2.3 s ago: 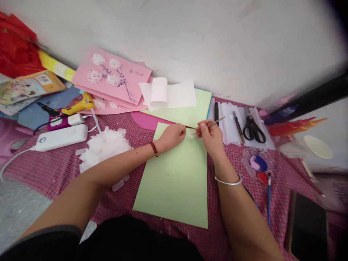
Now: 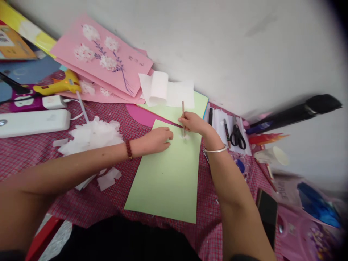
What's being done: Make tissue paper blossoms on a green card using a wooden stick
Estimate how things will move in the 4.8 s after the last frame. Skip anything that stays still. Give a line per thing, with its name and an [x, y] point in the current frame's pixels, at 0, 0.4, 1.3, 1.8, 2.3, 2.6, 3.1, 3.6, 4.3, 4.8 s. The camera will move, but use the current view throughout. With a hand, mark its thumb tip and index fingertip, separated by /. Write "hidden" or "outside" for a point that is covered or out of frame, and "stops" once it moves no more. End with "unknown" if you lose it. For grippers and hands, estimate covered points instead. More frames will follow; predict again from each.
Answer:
thin wooden stick: [184, 117] [210, 141] [195, 168] [221, 152] [222, 147] [218, 145] [215, 142] [216, 141] [209, 139] [217, 140]
small white tissue square: hidden hidden [104, 165] [193, 131] [192, 139] [191, 139] [190, 137] [189, 136] [184, 137] [184, 137]
left hand: [168, 142]/[170, 141] [126, 141]/[126, 142] [103, 168]/[107, 171] [191, 128]/[192, 132] [192, 136]/[191, 141] [191, 135]/[190, 140] [190, 136]/[187, 139] [189, 134]/[187, 139] [177, 127]/[186, 130] [174, 129]/[185, 130]
right hand: [179, 119]/[183, 122] [211, 136]/[204, 140] [195, 165]/[189, 166] [220, 149]/[213, 148] [220, 142]/[213, 143] [215, 140]/[208, 142] [213, 136]/[207, 139] [214, 137]/[207, 138] [206, 135]/[201, 138] [216, 136]/[210, 138]

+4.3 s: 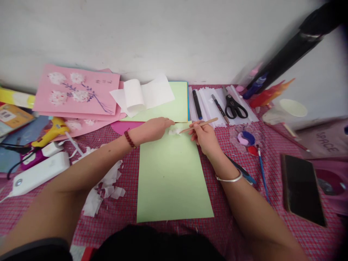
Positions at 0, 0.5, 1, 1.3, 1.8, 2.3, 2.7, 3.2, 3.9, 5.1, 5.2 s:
thin wooden stick: [198, 125] [205, 124] [199, 127] [198, 131] [184, 143] [185, 143] [185, 143] [184, 142] [195, 116] [192, 118] [192, 118]
small white tissue square: hidden hidden hidden hidden hidden [92, 211] [93, 208] [57, 207] hidden [175, 129] [176, 129]
left hand: [163, 127]/[175, 125] [160, 130]/[172, 126] [158, 135]/[163, 138] [118, 159]/[122, 162] [109, 193]/[113, 179] [92, 221]/[93, 213] [84, 218]/[90, 215] [60, 206]/[60, 211] [166, 118]/[168, 121] [169, 126]/[173, 126] [170, 126]/[174, 127]
right hand: [193, 123]/[190, 127] [200, 120]/[197, 125] [193, 125]/[190, 128] [188, 131]/[187, 132] [177, 145]/[177, 146] [176, 146]/[178, 146] [175, 146]/[177, 146] [180, 142]/[181, 143] [190, 113]/[187, 119] [186, 117]/[184, 124] [186, 117]/[184, 124]

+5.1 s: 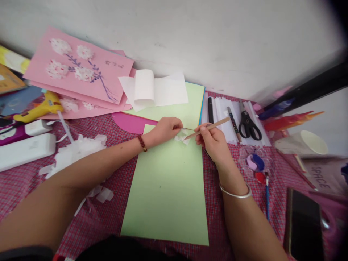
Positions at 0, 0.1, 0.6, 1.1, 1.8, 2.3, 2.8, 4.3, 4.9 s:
thin wooden stick: [207, 128] [206, 129] [207, 120] [195, 118] [192, 118] [210, 146] stops
left hand: [176, 130]/[181, 131] [177, 130]/[181, 132] [178, 135]/[180, 139] [176, 130]/[180, 129] [176, 129]/[180, 129] [176, 122]/[177, 127] [176, 123]/[177, 128] [182, 137]/[182, 140] [155, 124]/[156, 129]
right hand: [200, 126]/[195, 133] [200, 126]/[195, 133] [201, 116]/[199, 123] [190, 118]/[189, 124] [190, 118]/[191, 122] [207, 143]/[205, 144] [205, 142]/[203, 143] [209, 142]/[206, 143] [205, 142]/[202, 142]

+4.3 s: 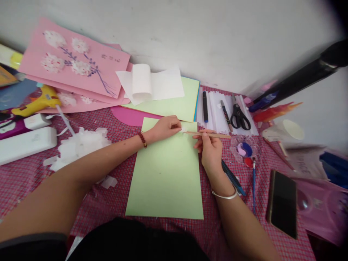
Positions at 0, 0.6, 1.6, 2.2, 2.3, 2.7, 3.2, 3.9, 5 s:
thin wooden stick: [207, 134] [205, 133] [203, 137] [205, 138] [203, 136] [206, 135] [204, 132] [205, 137] [196, 138]
small white tissue square: hidden hidden [80, 192] [109, 156] [128, 144] [179, 126] stops
left hand: [179, 128]/[179, 132] [154, 114]/[155, 119] [78, 197]/[89, 187] [112, 153]/[111, 153] [131, 141]/[129, 141] [178, 123]/[176, 125] [175, 132]/[175, 135] [178, 136]/[176, 137] [174, 129]/[177, 130]
right hand: [203, 131]/[201, 132] [200, 132]/[197, 132] [198, 136]/[197, 135] [201, 138]/[198, 135] [202, 136]/[199, 134] [201, 132]/[197, 132] [200, 129]/[196, 130] [199, 136]/[194, 137] [190, 138]/[185, 135]

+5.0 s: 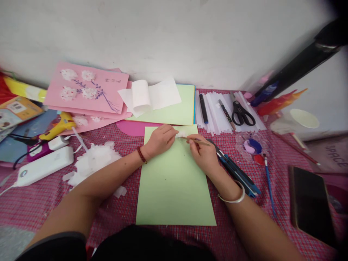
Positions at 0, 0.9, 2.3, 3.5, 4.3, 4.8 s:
thin wooden stick: [196, 141] [206, 139] [210, 137] [213, 137] [201, 140] [209, 140]
small white tissue square: hidden [120, 192] [182, 133] stops
left hand: [174, 135]/[178, 135] [117, 193]/[118, 193] [177, 135]/[180, 138] [182, 137]/[180, 141] [177, 131]/[181, 127] [129, 157]/[131, 159]
right hand: [191, 141]/[186, 139] [198, 138]/[197, 139] [203, 135]/[200, 136] [206, 135]/[202, 136] [195, 140]/[191, 139] [201, 139]/[200, 139]

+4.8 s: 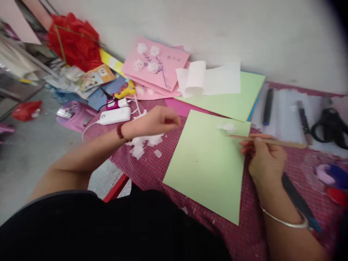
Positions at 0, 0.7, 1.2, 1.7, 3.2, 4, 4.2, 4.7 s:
thin wooden stick: [265, 141] [263, 142] [255, 135] [258, 134] [258, 136] [257, 136] [263, 136] [259, 139]
small white tissue square: [158, 153] [157, 154] [214, 121] [219, 124] [224, 125] stops
left hand: [176, 127]/[177, 129] [154, 152]/[154, 153] [202, 125]/[203, 125] [207, 125]/[209, 125] [215, 125]/[221, 124] [218, 64]/[224, 57] [195, 68]/[201, 67] [133, 154]/[136, 153]
right hand: [254, 137]/[251, 137] [251, 137]/[248, 138] [248, 132]/[244, 134] [252, 130]/[246, 130] [250, 132]/[243, 132] [247, 133]/[241, 133] [253, 133]/[249, 134] [247, 137]/[243, 135]

